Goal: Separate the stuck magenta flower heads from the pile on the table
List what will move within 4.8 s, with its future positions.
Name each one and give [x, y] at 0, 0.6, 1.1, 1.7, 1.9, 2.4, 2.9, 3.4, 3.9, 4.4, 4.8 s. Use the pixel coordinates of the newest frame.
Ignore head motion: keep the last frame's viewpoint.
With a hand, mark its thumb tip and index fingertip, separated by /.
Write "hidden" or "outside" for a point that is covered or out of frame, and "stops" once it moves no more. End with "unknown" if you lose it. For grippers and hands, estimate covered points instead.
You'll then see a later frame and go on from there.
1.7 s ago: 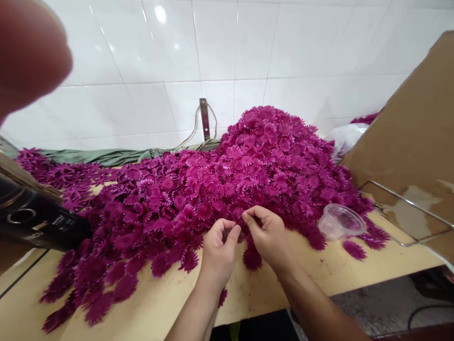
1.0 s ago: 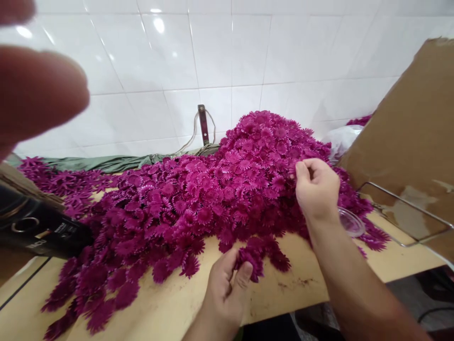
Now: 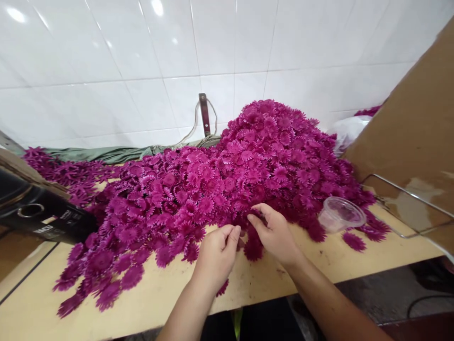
magenta flower head: [242, 228] [248, 222] [243, 217] [248, 224] [241, 226] hidden hidden hidden hidden hidden hidden
magenta flower head: hidden hidden hidden hidden hidden hidden [238, 212] [237, 227] [235, 224] [236, 226] [240, 229]
left hand: [240, 227]/[243, 238] [252, 225]/[254, 221] [235, 210]/[238, 211] [242, 229]/[247, 222] [241, 226]/[242, 221] [204, 198]/[206, 201] [241, 213]/[242, 203] [240, 218]/[232, 231] [242, 226]/[229, 240] [244, 224]/[237, 229] [242, 225]/[237, 240]
right hand: [249, 215]/[247, 216] [252, 210]/[257, 227] [246, 222]/[248, 231] [249, 217]/[249, 223] [247, 219]/[243, 224] [242, 241]/[239, 248] [255, 221]/[256, 223] [246, 229]/[246, 220] [247, 214]/[248, 219] [240, 223]/[244, 228] [246, 211]/[248, 222]

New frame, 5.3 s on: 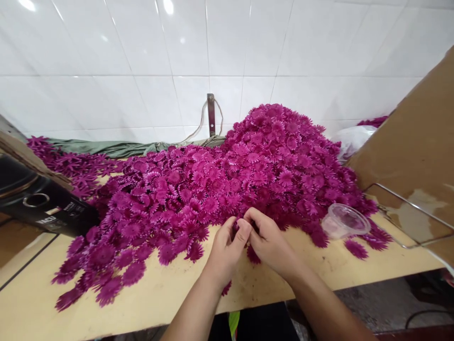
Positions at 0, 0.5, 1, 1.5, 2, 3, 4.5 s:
magenta flower head: [240, 228] [223, 223] [235, 229] [237, 231] [236, 286] [231, 231] [238, 234]
left hand: [249, 222]/[245, 233] [225, 210]/[227, 235] [241, 218]/[233, 234] [233, 222]/[234, 228] [238, 242]/[235, 261] [235, 218]/[228, 237] [250, 234]/[232, 249]
right hand: [241, 220]/[248, 232] [269, 192]/[271, 208] [238, 233]/[244, 238] [246, 221]/[248, 232] [267, 274]/[275, 300] [235, 231]/[232, 230] [239, 237]/[245, 241]

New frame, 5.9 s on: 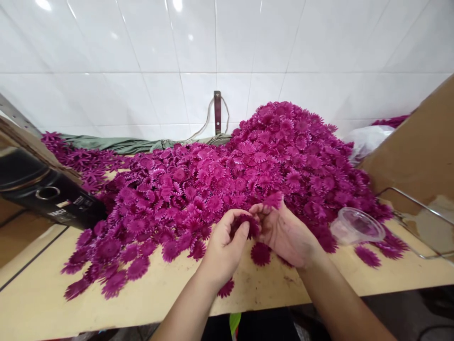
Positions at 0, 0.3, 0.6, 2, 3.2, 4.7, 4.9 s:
magenta flower head: [273, 201] [267, 208] [259, 221] hidden hidden hidden hidden
left hand: [250, 223]/[251, 218] [247, 220]/[249, 213] [246, 223]/[249, 210] [229, 212]/[227, 204] [238, 226]/[234, 214] [232, 231]/[237, 224] [234, 237]/[242, 230]
right hand: [271, 190]/[256, 211] [255, 207]/[250, 211] [251, 226]/[247, 230] [264, 211]/[267, 210] [237, 233]/[234, 218] [268, 221]/[268, 221] [262, 226]/[263, 228]

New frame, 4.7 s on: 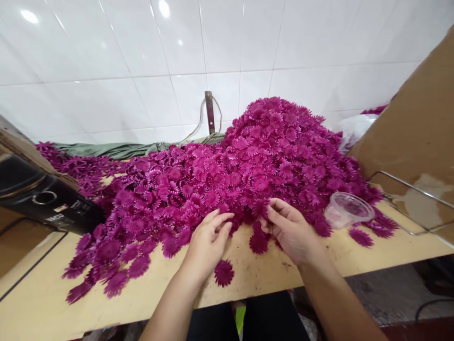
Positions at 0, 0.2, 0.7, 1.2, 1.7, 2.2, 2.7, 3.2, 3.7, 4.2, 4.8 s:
magenta flower head: hidden hidden hidden hidden hidden hidden hidden hidden hidden [226, 221] [235, 230]
left hand: [228, 223]/[234, 217] [230, 228]/[239, 222] [237, 221]/[243, 221] [243, 218]/[231, 236] [235, 224]/[224, 244] [250, 223]/[242, 237] [238, 225]/[235, 230] [236, 216]/[235, 236] [235, 220]/[229, 236] [228, 225]/[231, 214] [240, 223]/[231, 238]
right hand: [260, 207]/[262, 209] [255, 213]/[257, 216] [254, 216]/[254, 225] [238, 229]/[242, 227] [270, 198]/[269, 207] [246, 223]/[246, 235] [273, 192]/[271, 183] [236, 231]/[239, 236] [248, 213]/[245, 222] [252, 214]/[253, 215] [239, 236]/[240, 228]

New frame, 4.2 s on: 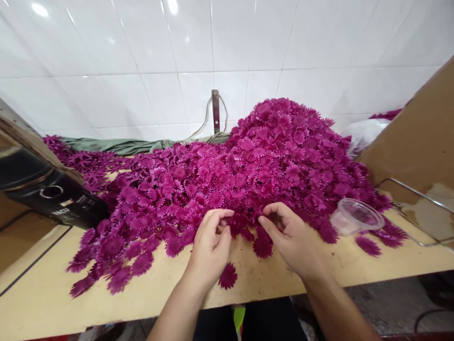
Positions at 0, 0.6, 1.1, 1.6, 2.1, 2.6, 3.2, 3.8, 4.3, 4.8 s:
magenta flower head: [231, 223] [241, 232] [245, 228] [233, 230] [238, 225] [228, 224] [243, 219] [242, 216] [235, 215] [230, 214]
left hand: [234, 227]/[237, 216] [246, 225]/[236, 240] [246, 227]/[241, 239] [242, 228]/[244, 226] [245, 214]/[229, 230] [241, 213]/[225, 230] [255, 214]/[255, 222] [246, 205]/[236, 226] [235, 208]/[229, 228] [242, 214]/[242, 220]
right hand: [259, 217]/[259, 218] [245, 239]/[246, 231] [254, 218]/[252, 227] [272, 184]/[271, 174] [243, 226]/[242, 226] [266, 200]/[267, 205] [256, 223]/[247, 226] [245, 218]/[244, 218] [274, 193]/[272, 203] [267, 187]/[265, 182]

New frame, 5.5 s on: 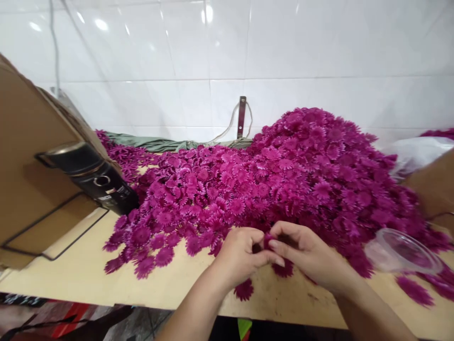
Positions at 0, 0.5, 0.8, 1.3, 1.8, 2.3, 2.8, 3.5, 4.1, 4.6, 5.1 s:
magenta flower head: hidden hidden hidden hidden [251, 214] [258, 221] [266, 229] [276, 263] [286, 242] [294, 248] [288, 242]
left hand: [285, 253]/[258, 261] [231, 205]/[246, 193] [210, 185]/[206, 182] [193, 163]/[196, 162] [252, 212]/[254, 214] [259, 214]/[257, 221] [267, 229]/[268, 218] [247, 192]/[241, 192] [294, 244]/[296, 237] [272, 219]/[270, 206] [283, 237]/[284, 237]
right hand: [266, 240]/[270, 247] [318, 193]/[314, 186] [316, 215]/[309, 209] [281, 219]/[274, 216] [246, 222]/[242, 208] [254, 226]/[248, 219] [269, 224]/[263, 231] [272, 256]/[266, 256] [298, 224]/[290, 242] [291, 234]/[289, 243] [291, 243]/[285, 234]

